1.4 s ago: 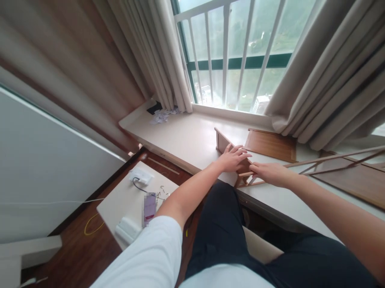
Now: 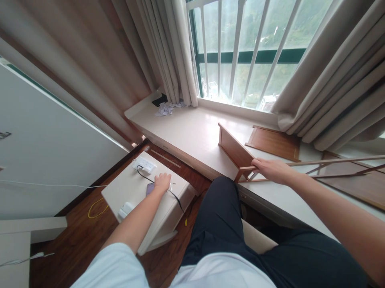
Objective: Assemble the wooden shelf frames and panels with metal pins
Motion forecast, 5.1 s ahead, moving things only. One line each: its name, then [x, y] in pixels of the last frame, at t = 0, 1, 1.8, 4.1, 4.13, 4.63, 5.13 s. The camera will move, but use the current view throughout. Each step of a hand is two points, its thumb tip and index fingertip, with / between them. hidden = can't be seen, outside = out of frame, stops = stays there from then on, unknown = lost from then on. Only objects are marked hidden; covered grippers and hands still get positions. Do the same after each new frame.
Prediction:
wooden shelf panel: [235, 149] [232, 140] [229, 143] [249, 142] [248, 141] [245, 143] [243, 144]
wooden ladder-like side frame: [316, 168] [322, 164] [334, 168] [332, 171] [332, 171] stops
left hand: [168, 180]/[170, 180] [243, 150]/[246, 150] [254, 151]/[257, 151] [262, 163]/[261, 167] [262, 163]/[261, 166] [264, 169]/[260, 169] [258, 170]/[256, 169]
right hand: [253, 169]/[256, 170] [252, 167]/[253, 165] [258, 170]/[255, 166] [267, 151]/[265, 152] [267, 151]/[265, 152] [268, 151]/[266, 150] [282, 150]/[278, 154]

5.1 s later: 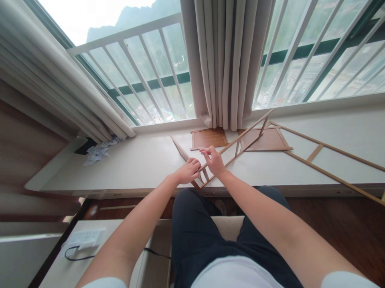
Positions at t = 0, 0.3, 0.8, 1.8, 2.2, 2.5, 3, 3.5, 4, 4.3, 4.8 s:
left hand: [200, 173]/[199, 173] [199, 173]/[200, 172] [199, 173]/[200, 170] [198, 169]/[200, 171] [196, 169]/[200, 171] [197, 169]/[200, 171] [195, 167]/[198, 170] [195, 165]/[198, 167] [197, 167]/[200, 168] [201, 170]/[200, 170] [200, 172]/[199, 173]
right hand: [203, 151]/[204, 154] [212, 159]/[214, 164] [201, 167]/[205, 170] [201, 169]/[203, 170] [202, 171]/[204, 173] [202, 170]/[204, 172] [201, 168]/[201, 170] [202, 167]/[201, 169] [202, 168]/[202, 170] stops

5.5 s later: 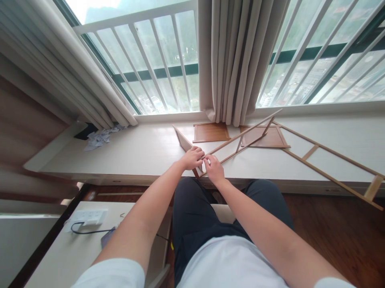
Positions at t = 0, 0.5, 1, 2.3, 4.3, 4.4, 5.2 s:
left hand: [202, 161]/[202, 160] [203, 161]/[202, 160] [204, 162]/[203, 161] [202, 162]/[202, 161] [134, 218]/[133, 220] [135, 218]/[133, 220] [124, 217]/[121, 221]
right hand: [205, 159]/[203, 161] [205, 159]/[205, 161] [205, 159]/[205, 165] [206, 159]/[204, 167] outside [258, 283]/outside [211, 237]/[216, 257]

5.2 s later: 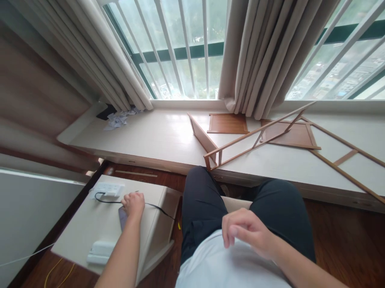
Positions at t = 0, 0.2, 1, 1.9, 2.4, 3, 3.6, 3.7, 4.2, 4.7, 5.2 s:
wooden shelf panel: [203, 139] [203, 139] [203, 139] [201, 133] [198, 132] stops
metal hex key: hidden hidden hidden [228, 163] [224, 155] stops
left hand: [138, 193]/[135, 196] [135, 194]/[135, 195] [201, 193]/[201, 195] [218, 144]/[218, 147] stops
right hand: [229, 226]/[231, 245] [202, 203]/[206, 217] [202, 183]/[198, 182] [230, 168]/[230, 174] [226, 159]/[226, 163] stops

